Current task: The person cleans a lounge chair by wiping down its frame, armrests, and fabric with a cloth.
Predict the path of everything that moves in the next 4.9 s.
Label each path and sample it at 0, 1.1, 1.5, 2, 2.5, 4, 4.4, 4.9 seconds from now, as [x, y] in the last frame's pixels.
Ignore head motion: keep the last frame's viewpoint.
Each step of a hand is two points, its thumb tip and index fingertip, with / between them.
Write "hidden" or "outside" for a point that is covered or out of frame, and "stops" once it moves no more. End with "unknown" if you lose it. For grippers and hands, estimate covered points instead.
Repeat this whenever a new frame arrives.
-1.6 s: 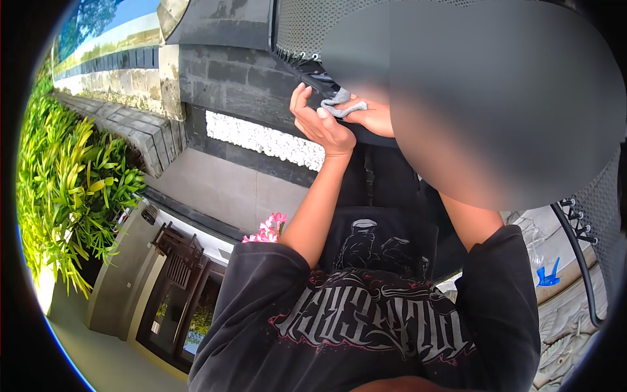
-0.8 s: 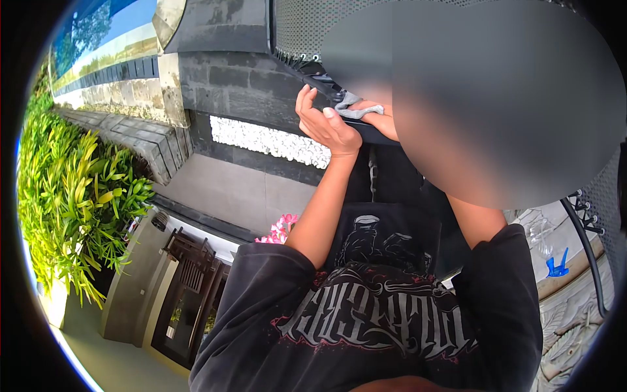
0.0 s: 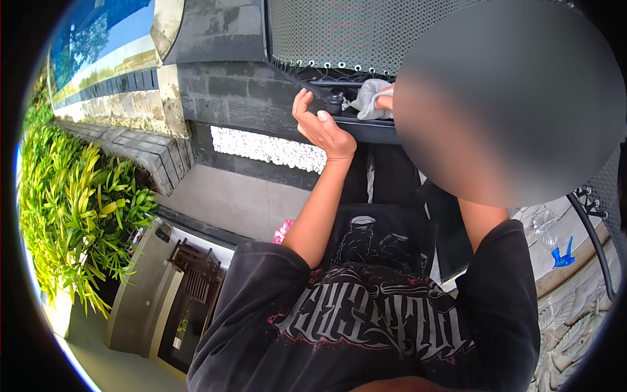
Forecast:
gray cleaning cloth: [370, 99] [377, 108] [378, 111] hidden hidden [458, 163] [457, 138] [454, 110]
left hand: [322, 110]/[308, 92] [309, 97]/[305, 85] [311, 95]/[306, 85] [310, 96]/[306, 86] [307, 97]/[306, 86] [371, 100]/[364, 94] [401, 105]/[395, 99] [402, 111]/[400, 106]
right hand: [376, 105]/[381, 109] [391, 118]/[387, 119] [393, 101]/[408, 108] [378, 110]/[378, 104] [383, 108]/[386, 102] [469, 164]/[469, 160] [448, 133]/[457, 126] [441, 124]/[451, 106]

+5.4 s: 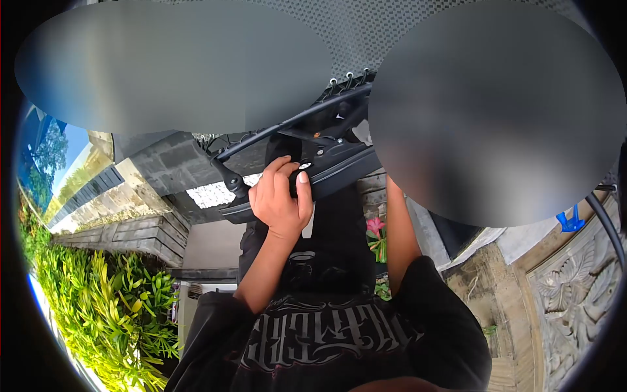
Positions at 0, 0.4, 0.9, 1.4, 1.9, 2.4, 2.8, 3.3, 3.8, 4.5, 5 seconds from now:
gray cleaning cloth: hidden hidden hidden hidden hidden hidden hidden [334, 88] [217, 241] [299, 355] [243, 358]
left hand: [299, 172]/[294, 167] [297, 171]/[293, 167] [294, 173]/[288, 171] [290, 171]/[286, 172] [289, 170]/[285, 171] [285, 171]/[281, 175] [276, 184]/[268, 182] [226, 190]/[237, 181] [208, 252]/[224, 224] [253, 350]/[263, 338] [231, 345]/[226, 334]
right hand: [403, 147]/[409, 140] [409, 89]/[412, 81] [377, 106]/[390, 96] [378, 108]/[397, 94] [369, 103]/[388, 98] [353, 57]/[374, 52] [219, 31]/[218, 17] [327, 81]/[313, 60] [248, 272]/[220, 253] [315, 383]/[299, 363] [247, 388]/[241, 372]

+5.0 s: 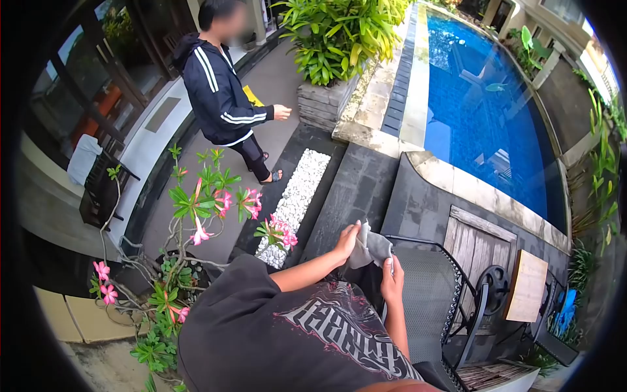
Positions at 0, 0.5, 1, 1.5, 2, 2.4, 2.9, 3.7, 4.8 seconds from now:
gray cleaning cloth: [370, 249] [353, 207] [403, 166] [403, 134] [410, 116] [419, 109] [466, 125] [544, 158] [579, 184]
left hand: [358, 222]/[365, 229] [316, 192]/[323, 202] [364, 181]/[359, 182] [401, 135]/[398, 128] [405, 124]/[406, 123] [417, 117]/[420, 115] [463, 130]/[463, 130] [532, 153]/[531, 155] [579, 183]/[578, 184]
right hand: [389, 258]/[384, 255] [400, 201]/[396, 201] [418, 161]/[411, 167] [411, 121]/[410, 131] [418, 105]/[417, 110] [426, 102]/[427, 107] [471, 122]/[470, 127] [558, 159]/[552, 157] [579, 184]/[577, 187]

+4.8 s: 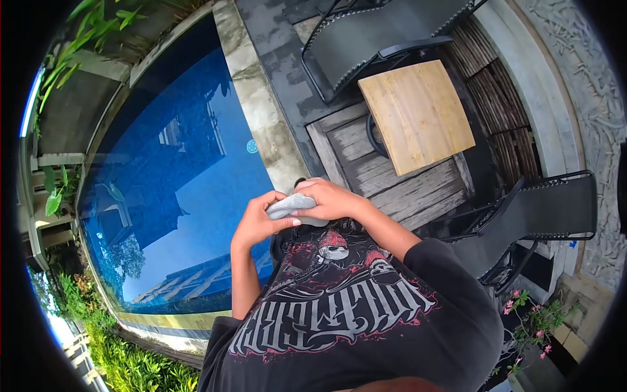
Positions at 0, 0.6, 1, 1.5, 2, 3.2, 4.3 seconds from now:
gray cleaning cloth: [293, 207] [262, 30] outside outside outside [257, 148] [345, 329]
left hand: [296, 216]/[290, 205] [245, 22]/[249, 22] outside outside outside [300, 60]/[298, 60] [363, 208]/[359, 207]
right hand: [296, 213]/[298, 201] [272, 22]/[268, 21] outside outside outside [254, 141]/[264, 162] [348, 328]/[352, 335]

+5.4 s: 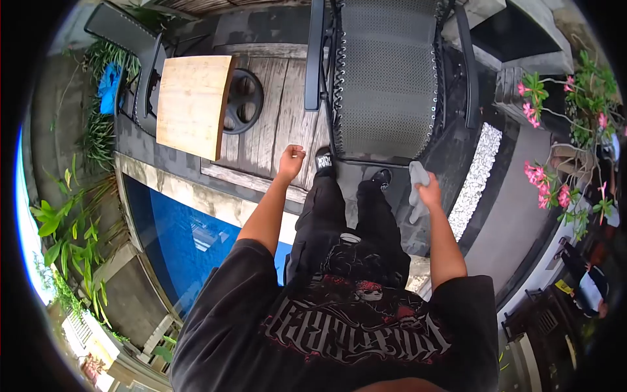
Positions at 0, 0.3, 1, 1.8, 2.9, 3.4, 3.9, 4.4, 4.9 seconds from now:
gray cleaning cloth: [418, 184] [406, 134] [356, 55] [352, 88] [349, 107] [337, 99] [337, 150] hidden hidden
left hand: [303, 151]/[300, 148] [309, 88]/[300, 85] [309, 62]/[306, 53] stops
right hand: [417, 185]/[426, 172] [404, 136]/[411, 122] [336, 52]/[328, 44] [333, 92]/[328, 91] [342, 112]/[332, 107] [337, 107]/[329, 98] [338, 143]/[341, 139] [319, 111]/[330, 100] [336, 100]/[337, 94]

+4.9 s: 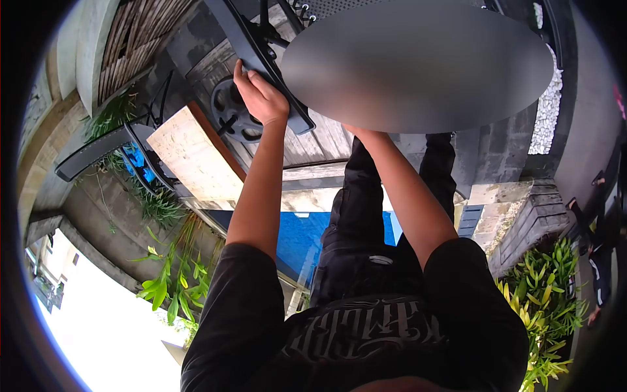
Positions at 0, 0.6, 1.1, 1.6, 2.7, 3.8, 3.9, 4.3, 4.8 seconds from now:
right hand: [332, 95]/[328, 82] [297, 101]/[307, 102] [230, 9]/[235, 5] [225, 2]/outside outside unknown

